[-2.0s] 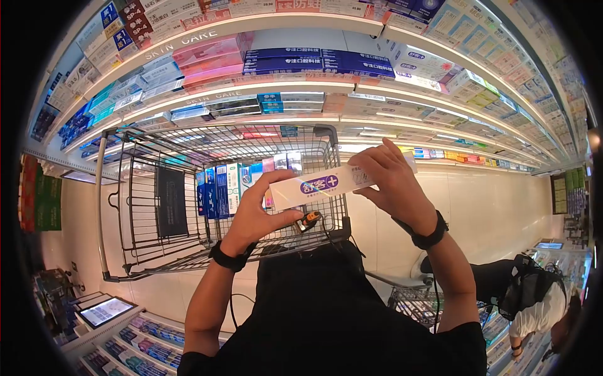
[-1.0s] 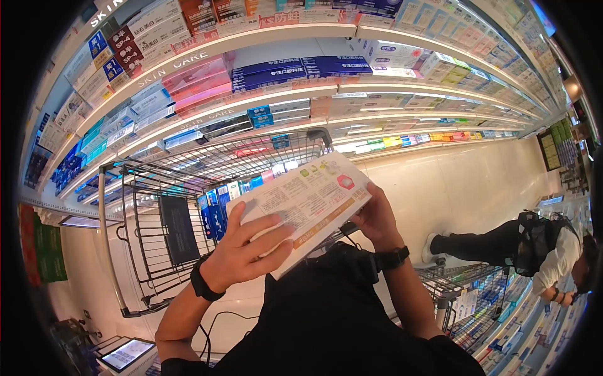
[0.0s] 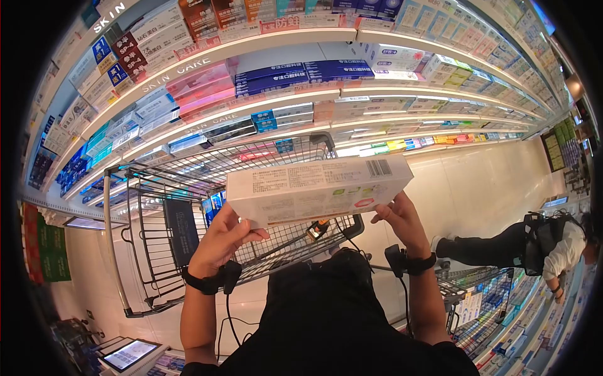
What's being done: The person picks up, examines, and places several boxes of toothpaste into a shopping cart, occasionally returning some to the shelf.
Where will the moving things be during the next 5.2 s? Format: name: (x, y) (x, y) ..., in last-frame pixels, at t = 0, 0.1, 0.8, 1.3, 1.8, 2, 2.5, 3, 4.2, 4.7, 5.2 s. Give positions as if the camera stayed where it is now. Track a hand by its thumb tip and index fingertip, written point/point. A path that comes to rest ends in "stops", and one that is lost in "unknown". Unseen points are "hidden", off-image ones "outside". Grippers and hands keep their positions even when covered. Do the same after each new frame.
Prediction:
white and purple toothpaste box: (320, 190) (324, 195) (326, 199) (323, 177) (310, 168) (303, 177) (316, 180) (318, 183) (314, 184) stops
left hand: (248, 219)/(252, 195) (239, 219)/(255, 196) (257, 213)/(251, 180) (277, 204)/(268, 187) (289, 248)/(283, 233) (289, 254)/(285, 241) (289, 253)/(285, 246) (290, 249)/(287, 245) (291, 250)/(289, 244) (292, 252)/(291, 247) (297, 254)/(293, 253)
right hand: (379, 208)/(377, 185) (378, 210)/(377, 186) (386, 189)/(396, 154) (335, 196)/(335, 184) (314, 188)/(327, 176) (306, 193)/(318, 182) (313, 187)/(322, 177) (320, 192)/(327, 185) (306, 199)/(325, 190) (308, 208)/(326, 195) (310, 189)/(311, 175)

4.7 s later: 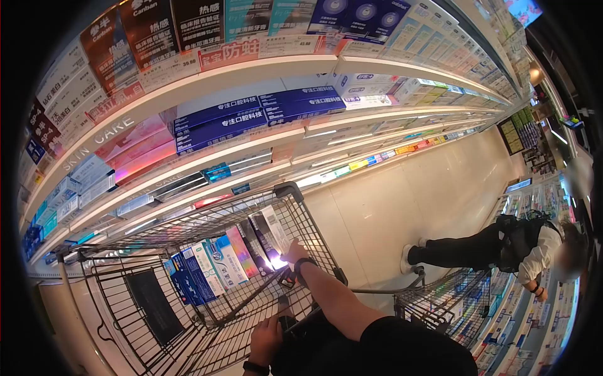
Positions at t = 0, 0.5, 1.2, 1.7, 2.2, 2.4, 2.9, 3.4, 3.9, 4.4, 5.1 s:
left hand: (279, 324)/(276, 319) (285, 326)/(280, 323) (314, 323)/(295, 315) (318, 310)/(302, 308) (317, 311)/(304, 306) (317, 312)/(304, 306) (310, 310)/(302, 308) (315, 311)/(303, 310) (312, 310)/(306, 306) (316, 315)/(305, 303) (307, 317)/(299, 307)
right hand: (280, 260)/(296, 242) (291, 274)/(287, 252) (389, 231)/(388, 219) (365, 258)/(359, 247) (360, 267)/(356, 256) (359, 268)/(356, 256) (365, 236)/(358, 227) (401, 210)/(397, 204) (366, 246)/(361, 235) (347, 268)/(344, 250) (358, 268)/(354, 258)

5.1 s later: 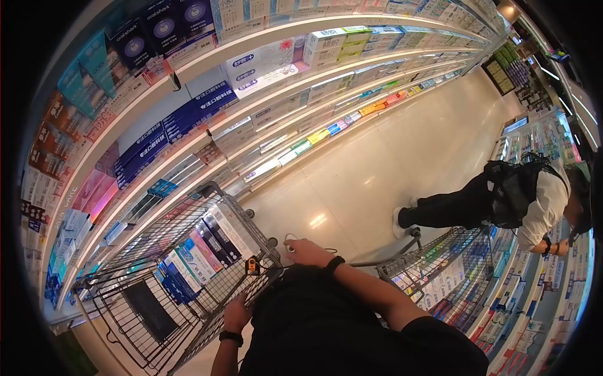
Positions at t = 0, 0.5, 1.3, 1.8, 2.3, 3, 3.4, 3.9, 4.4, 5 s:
metal shopping cart: (184, 282) (184, 282) (184, 282) (184, 282) (181, 283) (175, 285) (171, 288) (160, 308) (147, 328) (130, 334)
left hand: (254, 305)/(247, 295) (249, 305)/(245, 298) (250, 306)/(244, 298) (249, 305)/(243, 299) (249, 311)/(241, 300) (190, 360)/(181, 350) (183, 363)/(175, 353) (172, 373)/(165, 365) outside outside
right hand: (286, 254)/(285, 243) (282, 257)/(280, 246) (280, 263)/(279, 252) (263, 261)/(263, 242) (270, 256)/(267, 238) (264, 257)/(264, 247) (261, 263)/(261, 254) (239, 292)/(239, 281) (201, 324)/(199, 315) (163, 340)/(161, 332)

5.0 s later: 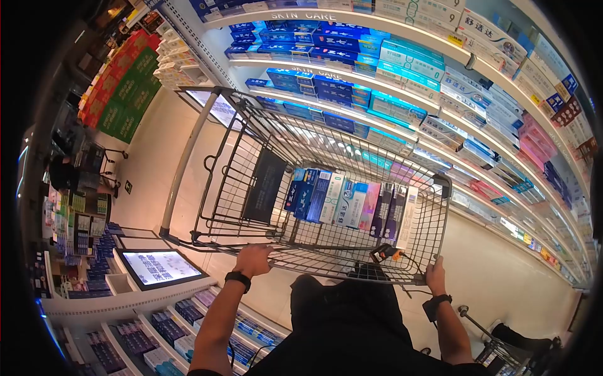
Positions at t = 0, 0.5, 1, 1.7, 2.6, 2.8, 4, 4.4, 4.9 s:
metal shopping cart: (318, 197) (275, 176) (245, 161) (226, 148) (222, 143) stops
left hand: (272, 261)/(271, 250) (224, 228)/(225, 216) (193, 203)/(193, 196) (172, 181)/(173, 175) (167, 167)/(166, 163) (168, 165)/(167, 162) (166, 158)/(166, 154) (162, 161)/(168, 152) (204, 130)/(203, 130)
right hand: (430, 265)/(435, 257) (386, 241)/(393, 233) (334, 219)/(342, 212) (287, 191)/(296, 184) (267, 174)/(275, 171) (268, 172)/(277, 168) (261, 159)/(270, 155) stops

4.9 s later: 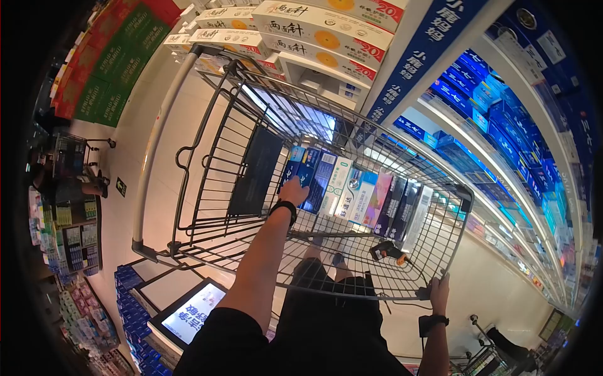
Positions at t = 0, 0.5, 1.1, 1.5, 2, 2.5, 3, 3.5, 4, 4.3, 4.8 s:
blue toothpaste box: (291, 169) (293, 178) (286, 198) (281, 208) (278, 208) (281, 212) (342, 215) (484, 275) (491, 266) (484, 258) (484, 257)
left hand: (308, 187)/(297, 181) (299, 157)/(299, 148) (295, 174)/(295, 169) (291, 190)/(290, 183) (287, 192)/(288, 185) (281, 203)/(289, 196) (347, 225)/(359, 201) (513, 295)/(543, 250) (464, 289)/(470, 236) (455, 255)/(455, 217) (460, 257)/(455, 228)
right hand: (437, 279)/(441, 271) (437, 278)/(442, 271) (437, 278)/(441, 271) (436, 278)/(441, 271) (437, 277)/(440, 271) (437, 277)/(441, 270) (452, 274)/(471, 255) (466, 291)/(475, 261) (505, 282)/(499, 260) (511, 279)/(505, 264) (507, 278)/(515, 244)

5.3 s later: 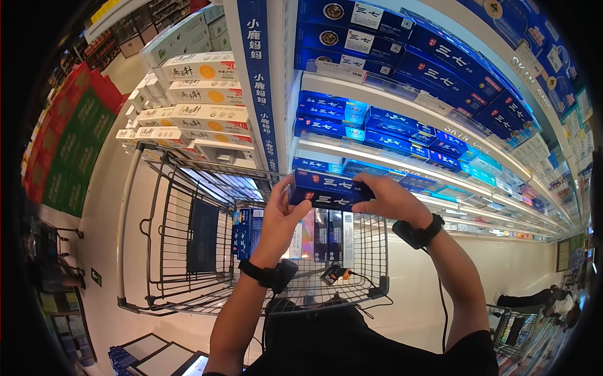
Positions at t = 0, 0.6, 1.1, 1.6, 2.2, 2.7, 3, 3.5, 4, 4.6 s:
blue toothpaste box: (332, 192) (326, 114) (328, 111) (327, 111) (320, 122) stops
left hand: (307, 204)/(294, 182) (294, 294)/(289, 279) (289, 297)/(287, 285) (288, 299)/(284, 286) (285, 298)/(282, 282) (239, 233)/(233, 225) (246, 230)/(238, 230) (251, 234)/(239, 232) (238, 219)/(238, 216) (234, 229)/(236, 225)
right hand: (355, 210)/(355, 184) (338, 133)/(345, 120) (341, 132)/(341, 113) (342, 136)/(340, 116) (339, 138)/(334, 108) (368, 222)/(360, 191) (359, 279)/(364, 260) (350, 289)/(349, 271) (343, 281)/(341, 266) (342, 285)/(342, 272)

